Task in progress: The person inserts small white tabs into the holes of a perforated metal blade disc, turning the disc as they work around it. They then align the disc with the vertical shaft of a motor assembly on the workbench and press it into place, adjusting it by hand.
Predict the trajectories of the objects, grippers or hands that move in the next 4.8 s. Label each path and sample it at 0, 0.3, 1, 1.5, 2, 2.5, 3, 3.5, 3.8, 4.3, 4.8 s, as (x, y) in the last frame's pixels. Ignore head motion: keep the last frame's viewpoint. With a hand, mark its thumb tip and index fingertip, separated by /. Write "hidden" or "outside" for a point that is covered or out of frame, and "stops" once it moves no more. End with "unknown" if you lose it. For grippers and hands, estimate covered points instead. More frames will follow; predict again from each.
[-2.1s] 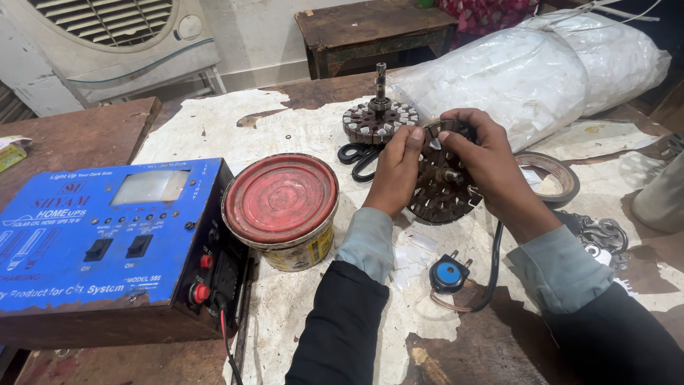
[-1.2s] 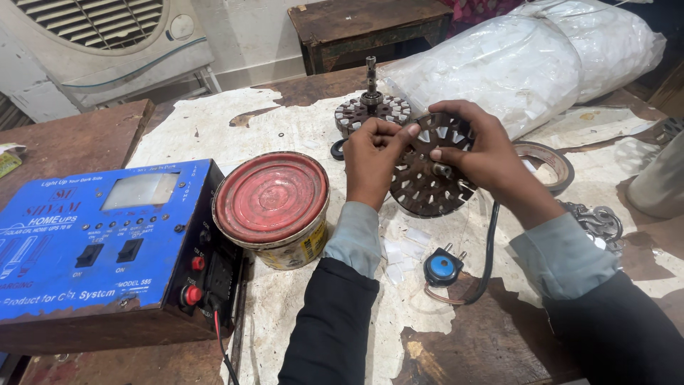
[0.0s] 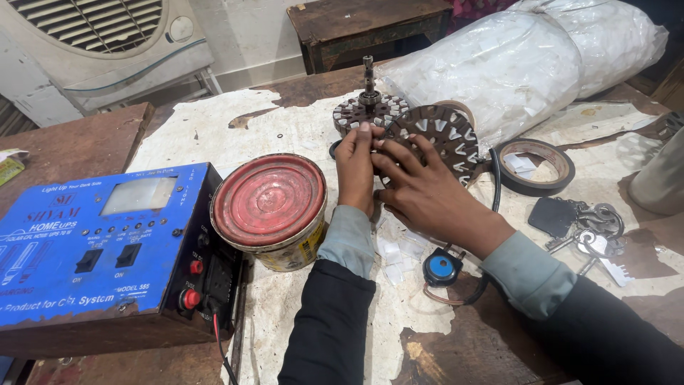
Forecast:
dark perforated metal disc with axle: (432, 155) (425, 155) (428, 154) (423, 158) (427, 160) (430, 159) (431, 159) (431, 159) (429, 160) (439, 157) (447, 153)
small white tab: hidden hidden hidden (422, 126) (416, 130) (421, 132) (415, 141) (414, 138) (410, 136) (420, 135) (423, 139)
left hand: (363, 124)/(382, 134) (362, 124)/(379, 137) (364, 122)/(379, 136) (385, 130)/(387, 112) (415, 135)/(415, 134) (410, 131)/(408, 134) (406, 141)/(408, 140) (405, 137)/(410, 138) (403, 136)/(407, 134) (416, 138)/(415, 128) (419, 138)/(423, 131)
right hand: (385, 207)/(386, 197) (382, 217)/(390, 204) (386, 192)/(377, 182) (427, 129)/(423, 109) (423, 137)/(418, 118) (435, 145)/(428, 138) (413, 161)/(417, 132) (418, 154)/(421, 127) (414, 151)/(419, 116) (427, 139)/(427, 126) (437, 136)/(429, 131)

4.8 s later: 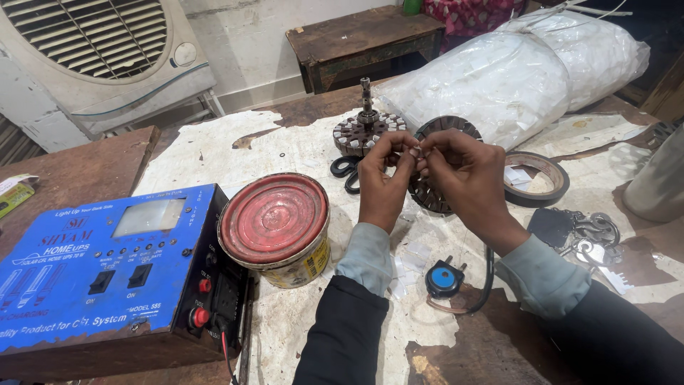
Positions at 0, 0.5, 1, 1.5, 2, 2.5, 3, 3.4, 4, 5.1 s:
dark perforated metal disc with axle: (441, 166) (442, 166) (443, 165) (432, 173) (420, 182) (429, 189) (434, 190) (436, 190) (436, 189) (426, 192)
small white tab: (417, 153) (416, 152) (415, 151) hidden hidden hidden hidden (437, 156) (437, 155) (431, 156)
left hand: (413, 151)/(417, 145) (407, 152)/(406, 142) (406, 150)/(411, 135) (388, 135)/(398, 134) (393, 139)/(404, 130) (416, 144)/(421, 138) (422, 143)/(429, 138) (427, 144)/(433, 137) (425, 146)/(432, 141) (426, 152)/(422, 140)
right hand: (430, 150)/(423, 145) (419, 176)/(407, 144) (431, 155)/(431, 144) (469, 130)/(470, 129) (452, 137)/(451, 135) (441, 144)/(441, 144) (452, 141)/(451, 147) (450, 142)/(451, 137) (448, 140)/(450, 136) (438, 146)/(424, 145)

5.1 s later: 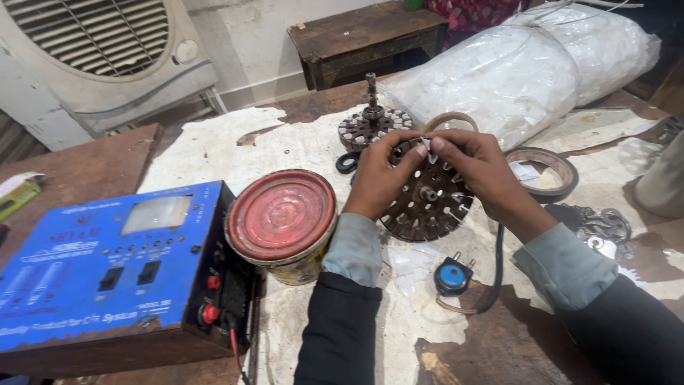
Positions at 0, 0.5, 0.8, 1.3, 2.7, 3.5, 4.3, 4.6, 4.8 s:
small white tab: (430, 153) (415, 158) (414, 159) (419, 159) hidden hidden hidden hidden hidden
left hand: (424, 149)/(420, 137) (409, 133)/(417, 140) (408, 133)/(421, 140) (412, 134)/(427, 140) (414, 141)/(416, 152) (416, 140)/(418, 154) (416, 139)/(416, 155) stops
right hand: (437, 142)/(422, 141) (430, 145)/(427, 146) (431, 144)/(429, 145) (435, 138)/(426, 147) (442, 145)/(413, 125) (446, 149)/(415, 127) stops

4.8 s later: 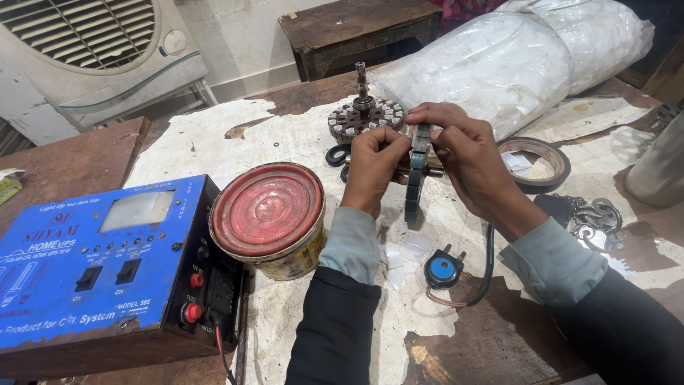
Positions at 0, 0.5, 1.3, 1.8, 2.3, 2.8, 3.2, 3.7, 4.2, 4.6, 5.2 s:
left hand: (410, 136)/(408, 150) (403, 131)/(400, 147) (374, 116)/(394, 127) (424, 144)/(419, 132) (413, 126)/(425, 130) (390, 123)/(392, 115) (389, 131)/(384, 120) (357, 123)/(368, 126) (379, 131)/(381, 127) stops
right hand: (435, 138)/(411, 124) (431, 145)/(406, 123) (410, 157)/(410, 122) (418, 155)/(435, 135) (419, 152)/(442, 131) (421, 144)/(436, 111) (433, 138)/(464, 95) (390, 231)/(379, 227) (384, 245)/(369, 230) (381, 245)/(376, 232) (379, 253)/(368, 238)

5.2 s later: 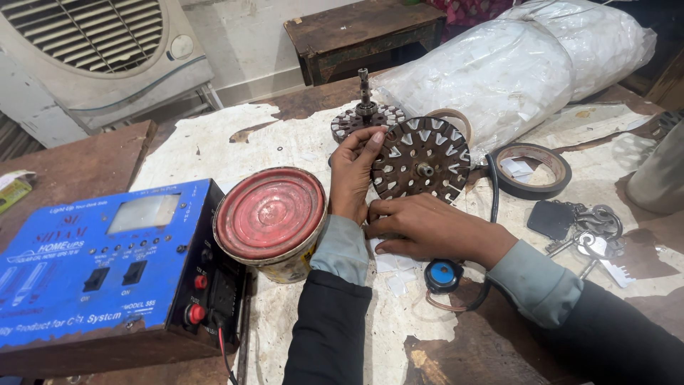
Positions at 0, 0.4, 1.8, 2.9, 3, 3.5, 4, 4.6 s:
small white tab: hidden hidden (408, 156) (412, 142) stops
left hand: (381, 135)/(384, 129) (379, 136)/(382, 131) (389, 141)/(397, 132) (412, 152)/(410, 126) (413, 151)/(411, 126) (414, 148)/(410, 142) (409, 146)/(406, 144) (409, 147)/(411, 141)
right hand: (380, 254)/(369, 239) (382, 252)/(371, 238) (412, 155)/(410, 139) (418, 158)/(418, 126) (423, 155)/(420, 126) (427, 141)/(421, 131) (418, 163)/(414, 127) (417, 163)/(416, 136)

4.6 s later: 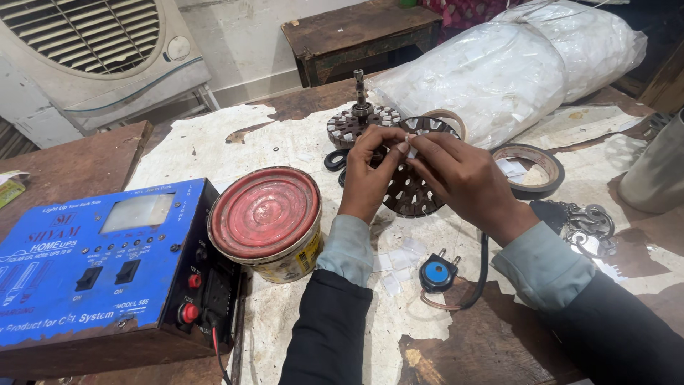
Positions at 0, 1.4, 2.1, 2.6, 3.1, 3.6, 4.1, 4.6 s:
left hand: (406, 148)/(408, 142) (405, 137)/(405, 125) stops
right hand: (413, 163)/(412, 137) (407, 125)/(406, 116) (407, 128)/(406, 120) (402, 142)/(409, 135) (399, 135)/(406, 130) (405, 135)/(402, 124) (403, 139)/(410, 133) (402, 140)/(408, 133)

